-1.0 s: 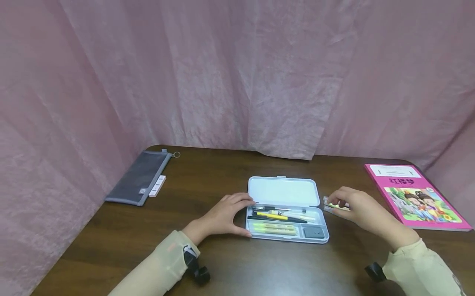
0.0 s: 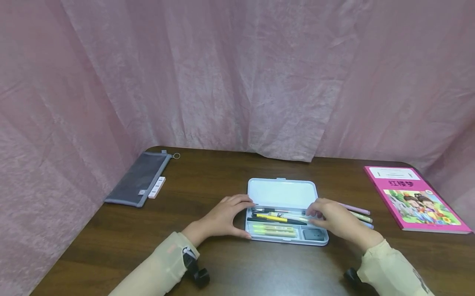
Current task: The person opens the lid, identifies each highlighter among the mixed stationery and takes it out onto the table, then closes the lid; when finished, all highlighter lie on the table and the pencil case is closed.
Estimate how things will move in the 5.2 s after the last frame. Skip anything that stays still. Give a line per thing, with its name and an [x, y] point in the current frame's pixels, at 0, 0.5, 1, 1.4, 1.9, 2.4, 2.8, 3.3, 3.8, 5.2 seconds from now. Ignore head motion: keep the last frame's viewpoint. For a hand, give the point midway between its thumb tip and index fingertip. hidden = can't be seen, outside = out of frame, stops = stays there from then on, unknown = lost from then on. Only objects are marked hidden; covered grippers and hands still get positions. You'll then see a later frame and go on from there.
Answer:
white highlighter with green tip: [291, 217] [291, 217] [291, 216] [292, 215] [298, 212] [316, 209] [329, 211] [338, 214] [347, 219] [347, 222]
right hand: [304, 219] [304, 220] [303, 220] [304, 219] [314, 215] [331, 212] [345, 215] [359, 221] [364, 226] [361, 229]

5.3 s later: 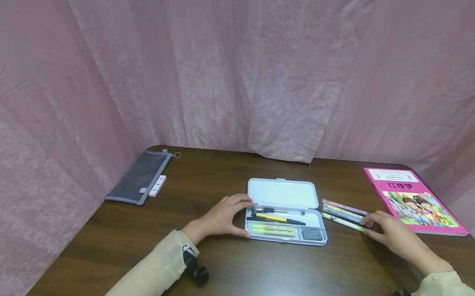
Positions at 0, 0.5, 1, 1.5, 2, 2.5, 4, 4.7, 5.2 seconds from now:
right hand: [359, 229] [360, 220] [350, 211] [323, 212] [299, 223] [285, 233] [283, 239] [283, 236] [289, 231]

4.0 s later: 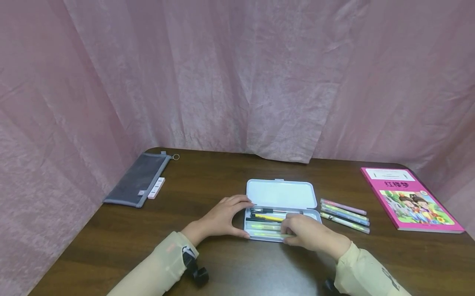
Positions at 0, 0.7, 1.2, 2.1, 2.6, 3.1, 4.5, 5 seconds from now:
pale yellow highlighter: [272, 234] [272, 234] [277, 232] [315, 222] [333, 224] [345, 225] [347, 228] [347, 228]
right hand: [282, 239] [282, 236] [288, 231] [324, 224] [341, 227] [353, 230] stops

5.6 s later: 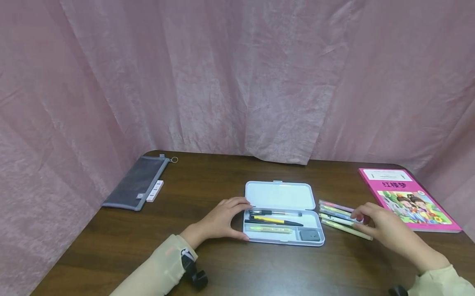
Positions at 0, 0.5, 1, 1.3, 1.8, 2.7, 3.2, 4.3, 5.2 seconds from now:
pale yellow highlighter: [271, 229] [271, 229] [271, 229] [271, 229] [271, 229] [271, 231] [271, 232] [277, 229] [289, 222]
right hand: [348, 222] [332, 218] [309, 217] [295, 222] [282, 228] [276, 233] [276, 233] [280, 229] [302, 224]

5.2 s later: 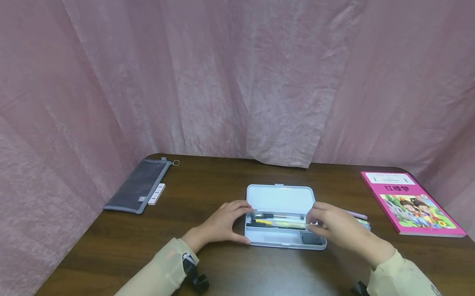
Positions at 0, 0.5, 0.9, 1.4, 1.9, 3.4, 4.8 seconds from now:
pale yellow highlighter: [291, 225] [314, 224] [329, 228] [340, 232] [346, 234] stops
right hand: [304, 227] [323, 229] [338, 233] [349, 236] [356, 240] [355, 241] [328, 213]

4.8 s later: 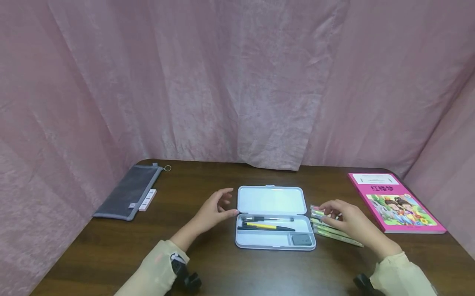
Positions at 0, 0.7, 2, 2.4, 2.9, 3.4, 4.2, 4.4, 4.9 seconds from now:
left hand: [234, 200] [235, 199] [237, 204] [237, 204] [238, 204] [238, 207] stops
right hand: [317, 214] [302, 206] [303, 207] [303, 208] [303, 208] [302, 206] [299, 192] [299, 192] [298, 195]

